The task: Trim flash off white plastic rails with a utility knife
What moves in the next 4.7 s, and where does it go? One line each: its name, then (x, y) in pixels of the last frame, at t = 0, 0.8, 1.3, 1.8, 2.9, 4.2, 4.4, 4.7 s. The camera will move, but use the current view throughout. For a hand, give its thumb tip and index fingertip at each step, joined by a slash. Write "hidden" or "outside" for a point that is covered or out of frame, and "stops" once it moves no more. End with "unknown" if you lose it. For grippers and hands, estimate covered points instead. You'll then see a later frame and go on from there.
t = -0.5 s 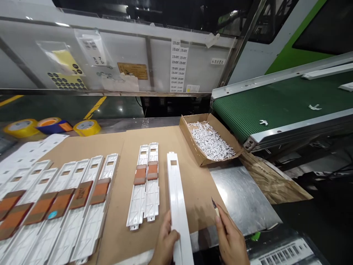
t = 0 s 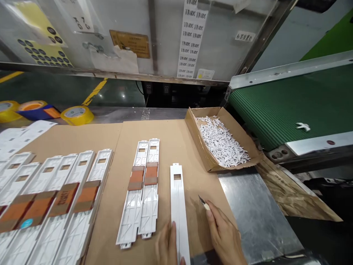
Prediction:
white plastic rail: (180, 214) (179, 196) stops
utility knife: (207, 207) (189, 187) (188, 186) (188, 184) (189, 185) (189, 183) (189, 184) (190, 186)
right hand: (209, 213)/(205, 202) (193, 186)/(192, 189) (191, 185)/(193, 190) (190, 181)/(195, 188) (193, 185)/(195, 185) (190, 181)/(193, 187) (190, 182)/(193, 187) (193, 187)/(193, 186)

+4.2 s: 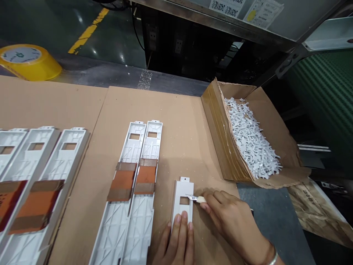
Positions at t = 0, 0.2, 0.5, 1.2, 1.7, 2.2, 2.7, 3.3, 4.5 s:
white plastic rail: (184, 209) (184, 209) (184, 209) (183, 209) (182, 223) outside (180, 223) (182, 220) (182, 219)
utility knife: (201, 199) (201, 199) (200, 199) (200, 196) (231, 218) outside (205, 235) (193, 228) (194, 220)
left hand: (189, 250)/(191, 224) (189, 249)/(192, 225) (187, 249)/(192, 225) (190, 250)/(192, 225) (190, 256)/(202, 247) outside (176, 263)/(182, 236) outside/(183, 235) (184, 263)/(182, 236)
right hand: (205, 201)/(206, 203) (205, 201)/(205, 203) (205, 201)/(204, 199) (206, 198)/(210, 199) (236, 224)/(223, 213) outside (212, 246)/(204, 231) (199, 237)/(196, 227) (199, 224)/(202, 222)

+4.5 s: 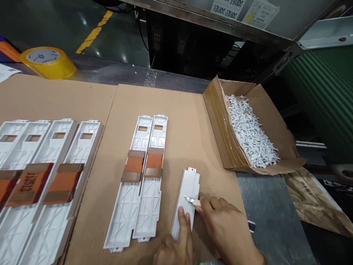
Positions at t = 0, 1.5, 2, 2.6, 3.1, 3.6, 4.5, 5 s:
white plastic rail: (186, 204) (186, 204) (186, 205) (186, 204) (186, 204) outside outside outside
utility knife: (197, 202) (197, 205) (197, 202) (202, 199) (215, 202) outside outside hidden
left hand: (188, 240)/(186, 217) (185, 239)/(186, 217) (185, 238)/(186, 216) (184, 237)/(187, 217) (182, 240)/(187, 215) outside/(175, 230) outside outside
right hand: (202, 206)/(204, 204) (203, 205)/(202, 202) (203, 205)/(203, 201) (207, 202)/(206, 201) (218, 210)/(210, 202) outside/(221, 264) outside unknown

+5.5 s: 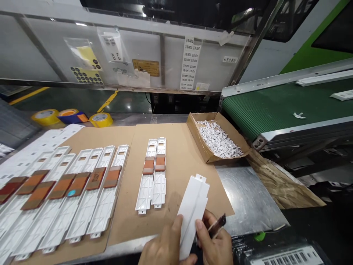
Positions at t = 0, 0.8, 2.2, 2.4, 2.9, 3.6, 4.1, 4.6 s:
white plastic rail: (190, 219) (186, 223) (184, 227) (183, 226) (181, 216) (140, 210) (135, 206) (131, 207)
utility knife: (216, 227) (210, 220) (203, 210) (204, 210) (206, 209) (160, 239) (153, 245) (153, 246)
right hand: (197, 217)/(193, 210) (195, 214)/(189, 210) (190, 205)/(193, 198) (190, 205)/(193, 197) (194, 201)/(195, 192) (165, 248)/(161, 238) (162, 249)/(158, 239) (160, 251)/(157, 243)

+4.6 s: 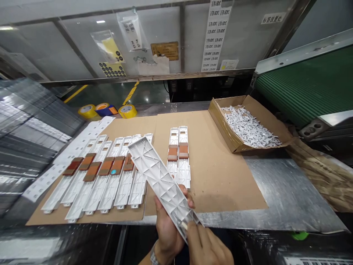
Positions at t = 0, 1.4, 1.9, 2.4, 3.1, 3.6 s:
white plastic rail: (164, 189) (187, 238) (183, 239) (181, 237) (180, 227) (190, 175)
utility knife: (185, 225) (204, 221) (202, 221) (198, 219) (193, 211) hidden
left hand: (158, 192)/(185, 192) (192, 208)/(212, 248) (190, 208)/(209, 247) (189, 207)/(206, 245) (185, 199)/(201, 236) (165, 182)/(176, 192)
right hand: (194, 231)/(189, 223) (204, 215)/(211, 222) (202, 214)/(209, 220) (200, 212)/(205, 218) (193, 205)/(198, 207) (221, 166)/(220, 164)

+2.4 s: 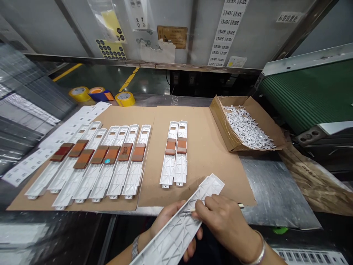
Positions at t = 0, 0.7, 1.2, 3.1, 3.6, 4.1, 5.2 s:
white plastic rail: (176, 230) (175, 220) (191, 171) hidden (166, 172) (166, 173) (168, 179)
utility knife: (195, 213) (190, 206) hidden (220, 162) stops
orange taped block: (171, 146) (171, 146) (171, 146) (175, 167) (170, 177) (167, 187) hidden
left hand: (186, 202)/(201, 239) (182, 194)/(196, 230) (165, 176)/(175, 187) unknown
right hand: (197, 207)/(202, 213) (191, 200)/(195, 202) (218, 164)/(217, 162) (175, 186)/(177, 149) (173, 189)/(169, 156) (177, 200)/(165, 165) (168, 174)/(174, 164)

